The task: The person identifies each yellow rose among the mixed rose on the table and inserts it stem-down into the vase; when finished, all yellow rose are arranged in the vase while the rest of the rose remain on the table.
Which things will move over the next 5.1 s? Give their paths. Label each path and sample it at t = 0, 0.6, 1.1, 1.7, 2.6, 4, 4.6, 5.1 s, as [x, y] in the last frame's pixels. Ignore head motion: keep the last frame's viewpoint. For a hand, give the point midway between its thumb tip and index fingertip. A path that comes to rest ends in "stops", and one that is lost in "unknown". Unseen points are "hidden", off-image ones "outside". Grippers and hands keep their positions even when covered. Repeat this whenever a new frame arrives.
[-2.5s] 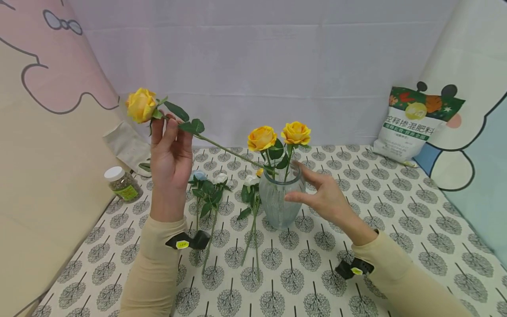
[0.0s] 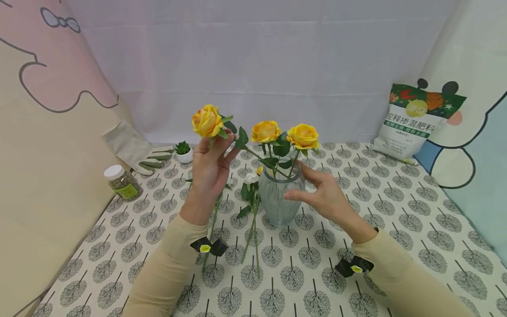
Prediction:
yellow rose: [231, 139] [244, 144] [251, 147] [258, 151] [265, 153] stops
left hand: [223, 133] [240, 140] [248, 145] [260, 150] [263, 153] [259, 181] [259, 184] [257, 188]

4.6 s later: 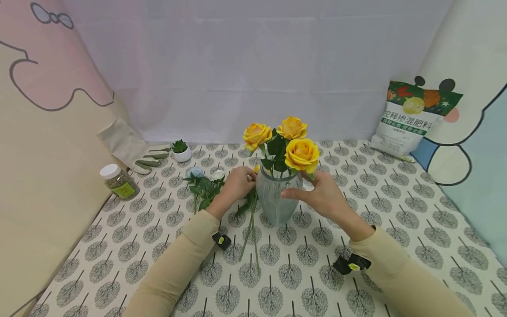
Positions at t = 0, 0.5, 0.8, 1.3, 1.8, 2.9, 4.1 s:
yellow rose: [253, 209] [253, 209] [253, 209] [252, 209] [251, 207] [230, 157] [172, 128]
left hand: [256, 182] [255, 186] [255, 184] [254, 184] [255, 183] [222, 140] [162, 117]

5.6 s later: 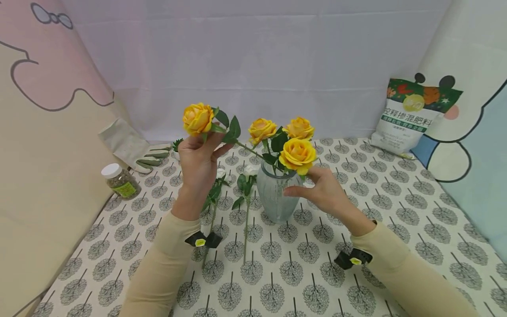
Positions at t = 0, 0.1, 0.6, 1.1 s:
yellow rose: [225, 136] [227, 136] [238, 138] [249, 143]
left hand: [218, 128] [220, 128] [231, 133] [244, 139]

